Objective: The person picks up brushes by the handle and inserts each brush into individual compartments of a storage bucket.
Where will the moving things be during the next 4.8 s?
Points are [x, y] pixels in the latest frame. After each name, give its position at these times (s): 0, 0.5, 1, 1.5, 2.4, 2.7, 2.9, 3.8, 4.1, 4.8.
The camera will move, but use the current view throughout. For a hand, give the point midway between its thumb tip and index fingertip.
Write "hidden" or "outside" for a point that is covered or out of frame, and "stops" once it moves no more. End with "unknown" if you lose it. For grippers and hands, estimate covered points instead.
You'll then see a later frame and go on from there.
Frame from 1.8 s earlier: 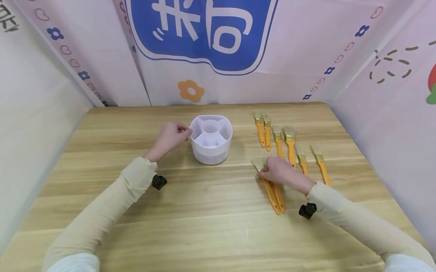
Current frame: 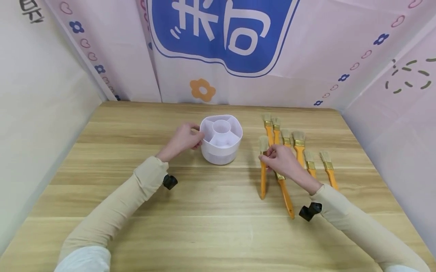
orange-handled paintbrush: [264, 168] [263, 168] [264, 167] [263, 163] [256, 142] [256, 140] [255, 130] [230, 132] [224, 135] [221, 137]
right hand: [256, 157] [256, 158] [258, 157] [257, 153] [252, 134] [251, 131] [253, 123] [226, 129] [220, 133] [215, 136]

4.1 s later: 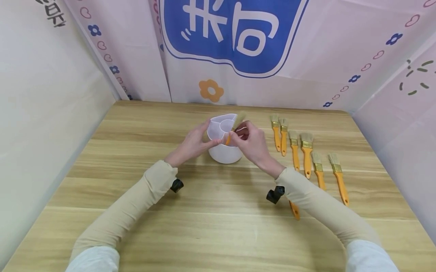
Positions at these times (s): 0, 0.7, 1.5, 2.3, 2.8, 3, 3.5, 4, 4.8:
orange-handled paintbrush: [293, 205] [293, 205] [293, 205] [293, 205] [293, 205] [293, 205] [290, 184] [281, 155] [267, 134]
right hand: [227, 132] [222, 135] [220, 134] [219, 134] [267, 152] [282, 171] [278, 172] [273, 142] [264, 121]

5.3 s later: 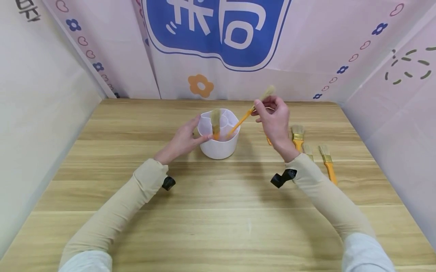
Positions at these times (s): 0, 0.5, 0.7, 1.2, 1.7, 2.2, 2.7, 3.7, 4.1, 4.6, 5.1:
orange-handled paintbrush: [247, 116] [234, 121] [230, 125] [224, 129] [222, 131] [223, 131] [226, 125] stops
right hand: [251, 101] [235, 109] [230, 112] [219, 121] [218, 125] [216, 125] [238, 124] [318, 149] [321, 159] stops

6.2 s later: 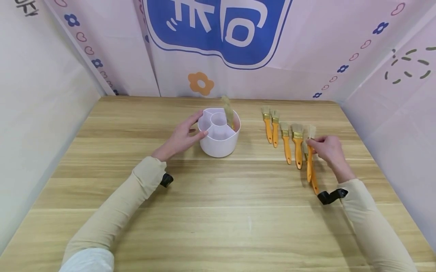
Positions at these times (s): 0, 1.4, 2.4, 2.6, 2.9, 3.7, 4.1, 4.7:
orange-handled paintbrush: [310, 154] [279, 127] [252, 112] [246, 111] [237, 109] [213, 125] stops
right hand: [302, 142] [274, 118] [249, 104] [244, 103] [234, 102] [205, 118] [200, 124] [201, 125]

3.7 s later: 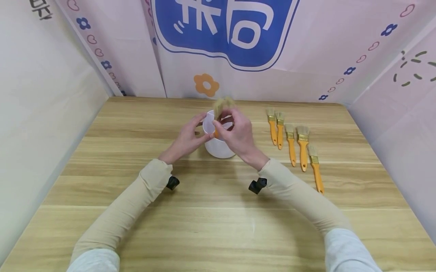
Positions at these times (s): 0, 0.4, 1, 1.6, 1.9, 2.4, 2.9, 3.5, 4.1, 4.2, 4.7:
orange-handled paintbrush: [316, 169] [316, 169] [316, 169] [316, 169] [316, 169] [316, 169] [316, 169] [325, 175] [324, 174] [324, 169] [314, 155]
right hand: [210, 118] [206, 125] [206, 126] [208, 129] [217, 132] [250, 137] [303, 154] [312, 162] [310, 160] [311, 158] [301, 143]

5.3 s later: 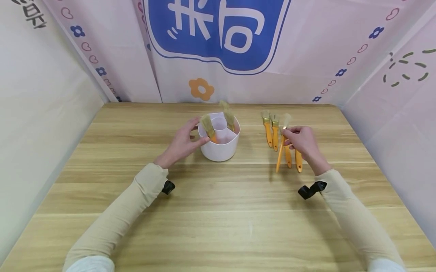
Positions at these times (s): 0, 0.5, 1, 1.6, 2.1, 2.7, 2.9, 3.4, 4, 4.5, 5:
orange-handled paintbrush: [282, 144] [268, 134] [263, 129] [259, 125] [254, 121] [239, 127] [233, 131] [225, 134] [222, 134] stops
right hand: [276, 131] [264, 122] [259, 120] [257, 118] [253, 114] [240, 121] [232, 125] [223, 131] [219, 131] [215, 132] [215, 131]

